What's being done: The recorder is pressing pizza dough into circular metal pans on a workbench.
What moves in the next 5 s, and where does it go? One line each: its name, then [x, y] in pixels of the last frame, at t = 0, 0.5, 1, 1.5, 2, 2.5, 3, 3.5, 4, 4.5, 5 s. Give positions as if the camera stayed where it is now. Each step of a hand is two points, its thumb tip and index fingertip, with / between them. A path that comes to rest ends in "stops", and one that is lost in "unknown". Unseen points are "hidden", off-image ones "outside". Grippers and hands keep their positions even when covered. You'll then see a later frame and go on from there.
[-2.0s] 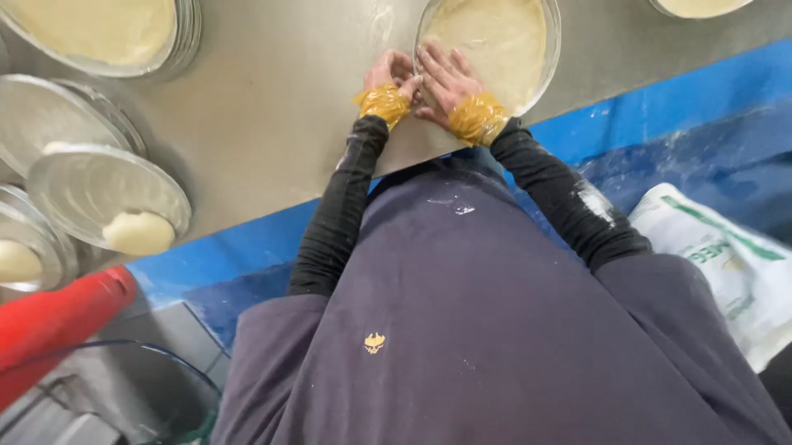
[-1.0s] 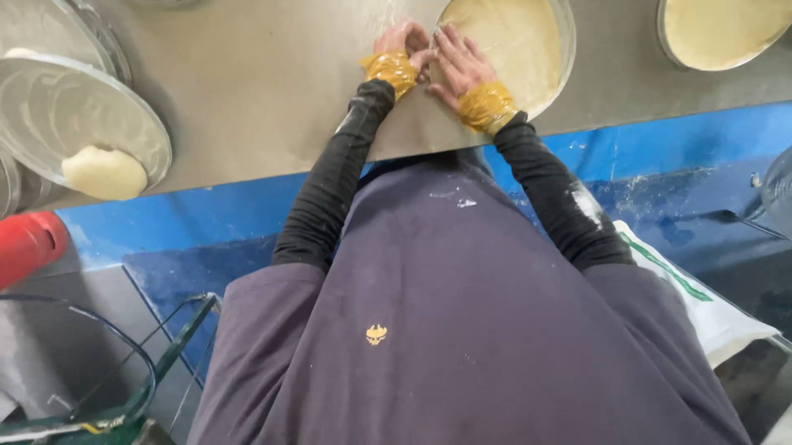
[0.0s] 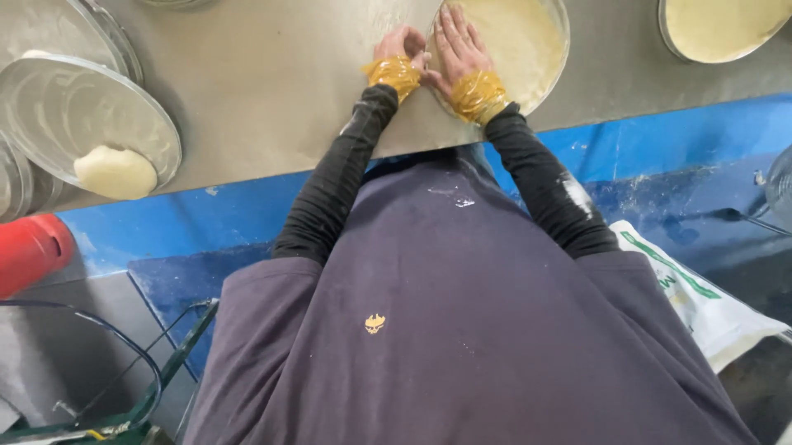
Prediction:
round metal pan with pizza dough: [499, 47] [483, 43] [483, 39] [471, 50] [465, 34] [470, 36] [474, 41] [490, 54] [476, 55] stops
left hand: [423, 53]/[418, 43] [409, 53]/[399, 43] [414, 53]/[403, 44] [403, 58]/[394, 52] [398, 53]/[387, 41] [400, 57]/[390, 41] [402, 58]/[392, 40] [480, 117]/[493, 67] [493, 149]/[523, 89] [519, 124]/[524, 78] [493, 49]/[474, 1]
right hand: [424, 78]/[439, 21] [420, 118]/[415, 69] [405, 92]/[419, 22] [401, 108]/[405, 46] [408, 115]/[405, 57] [401, 89]/[400, 36] [400, 75]/[408, 21] [555, 74]/[570, 48] [538, 76]/[546, 51] [535, 74]/[546, 47] [537, 74]/[548, 41]

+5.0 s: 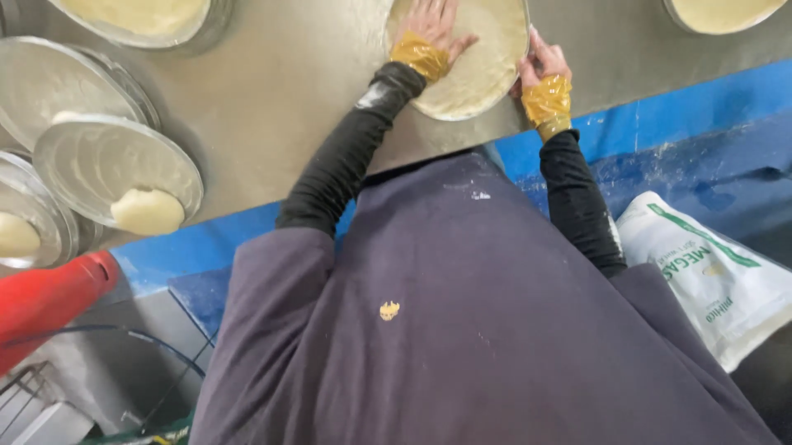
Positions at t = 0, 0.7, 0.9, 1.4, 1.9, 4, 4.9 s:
round metal pan with pizza dough: [458, 47] [463, 61] [470, 63] outside hidden hidden hidden
round metal pan with pizza dough: [130, 10] [130, 10] [130, 10] [130, 10] [130, 10] [226, 53] [395, 142]
left hand: [475, 40]/outside [400, 54]/[391, 34] [398, 68]/[395, 54] [423, 45]/[425, 42] [385, 105]/[379, 104] outside [399, 67]/[392, 59]
right hand: [521, 60]/[529, 26] [528, 79]/[535, 49] [531, 78]/[545, 41] [768, 10]/outside outside [621, 62]/[630, 47] [422, 143]/[412, 94]

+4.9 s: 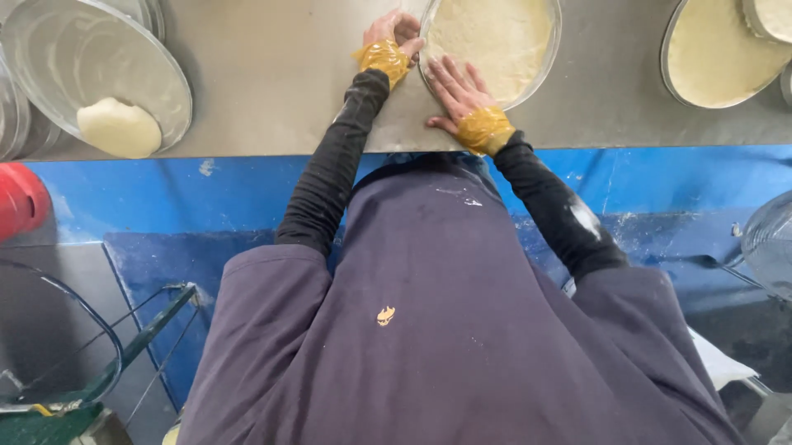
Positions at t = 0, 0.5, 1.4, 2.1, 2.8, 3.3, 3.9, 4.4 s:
round metal pan with pizza dough: [490, 40] [489, 38] [484, 40] [485, 55] [479, 46] [482, 51] [476, 56] [477, 49]
left hand: [420, 37]/[415, 27] [418, 40]/[411, 27] [418, 44]/[410, 33] [418, 51]/[411, 43] [405, 43]/[400, 33] [414, 45]/[407, 43] [408, 60]/[401, 47] [411, 60]/[402, 54]
right hand: [429, 125]/[431, 68] [414, 77]/[423, 24] [415, 84]/[418, 41] [421, 92]/[420, 51] [424, 110]/[417, 64] [415, 73]/[418, 32] [417, 104]/[413, 61] [415, 116]/[415, 60]

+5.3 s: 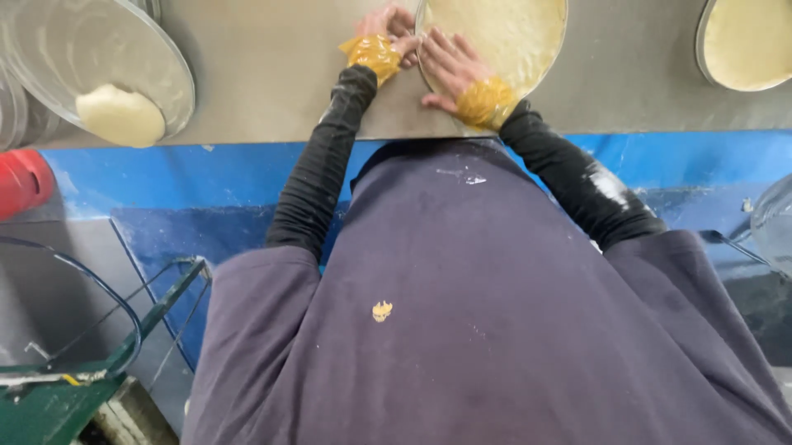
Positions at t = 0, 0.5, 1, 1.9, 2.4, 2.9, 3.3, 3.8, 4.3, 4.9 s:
round metal pan with pizza dough: [491, 35] [494, 30] [493, 37] [489, 39] [491, 36] [491, 38] [491, 39] [493, 51] [505, 54] [505, 43]
left hand: [415, 36]/[409, 21] [419, 42]/[412, 29] [415, 37]/[409, 24] [417, 32]/[409, 20] [413, 39]/[408, 26] [415, 36]/[410, 27] [418, 35]/[411, 27] [512, 57]/outside [537, 61]/outside [559, 67]/[555, 5]
right hand: [421, 100]/[422, 48] [416, 81]/[417, 26] [419, 62]/[423, 16] [423, 43]/[434, 7] [433, 9]/outside outside [474, 6]/[491, 8] [572, 56]/[576, 30] [576, 70]/[584, 41] [571, 67]/[582, 33]

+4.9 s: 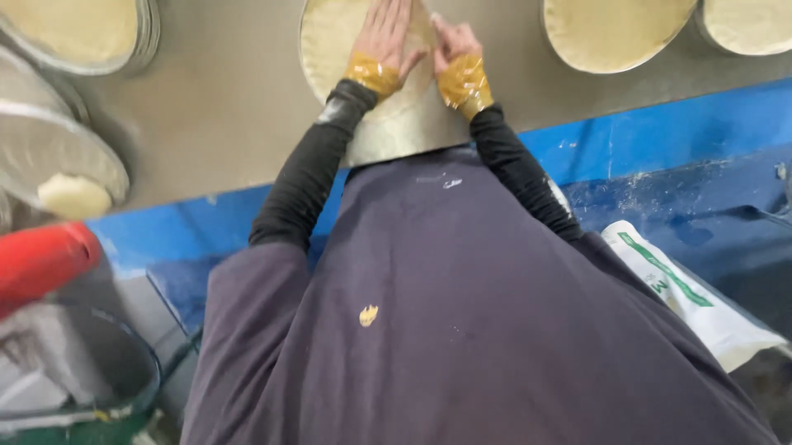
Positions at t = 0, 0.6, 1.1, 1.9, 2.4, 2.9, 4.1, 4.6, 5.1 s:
round metal pan with pizza dough: [369, 44] [374, 59] [370, 62] [409, 78] outside hidden hidden hidden hidden
round metal pan with pizza dough: [68, 20] [68, 20] [68, 20] [68, 20] [68, 20] [68, 20] [208, 27] outside outside
left hand: [427, 54]/outside [428, 62]/[395, 13] [410, 45]/[403, 41] [337, 107]/[338, 95] [316, 96]/[320, 90] [303, 101]/[303, 95] outside [473, 60]/[475, 46] outside
right hand: [439, 51]/[434, 18] [440, 38]/[430, 9] [434, 48]/[426, 23] [474, 73]/[478, 41] outside outside [639, 29]/[648, 9] [552, 11]/outside [436, 98]/[429, 39]

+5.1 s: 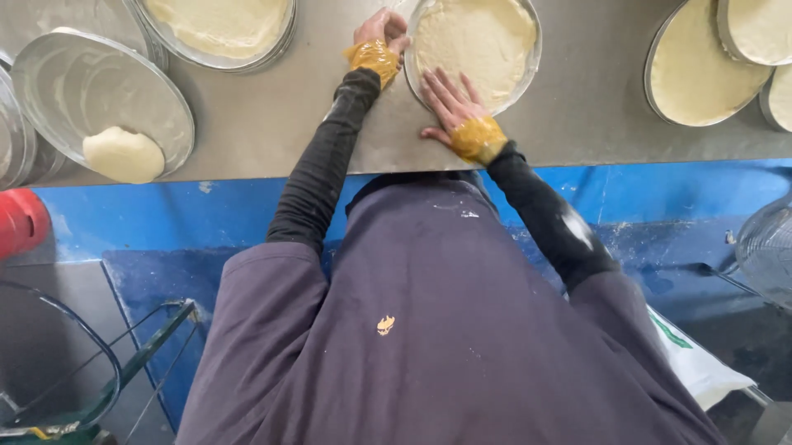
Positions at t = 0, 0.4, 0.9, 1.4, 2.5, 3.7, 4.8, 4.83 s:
round metal pan with pizza dough: [473, 52] [468, 51] [468, 70] [470, 82] [472, 93] [467, 62] [471, 72] [469, 72]
left hand: [405, 39]/[399, 26] [401, 43]/[395, 31] [402, 78]/[396, 71] [405, 81]/[398, 71] [406, 91]/[401, 78] [403, 79]/[398, 71] [400, 72]/[394, 61] [400, 72]/[393, 61]
right hand: [420, 139]/[423, 83] [398, 95]/[406, 45] [407, 133]/[406, 79] [404, 117]/[408, 79] [412, 109]/[417, 77] [427, 98]/[407, 69] [420, 79]/[413, 47] [421, 81]/[414, 48]

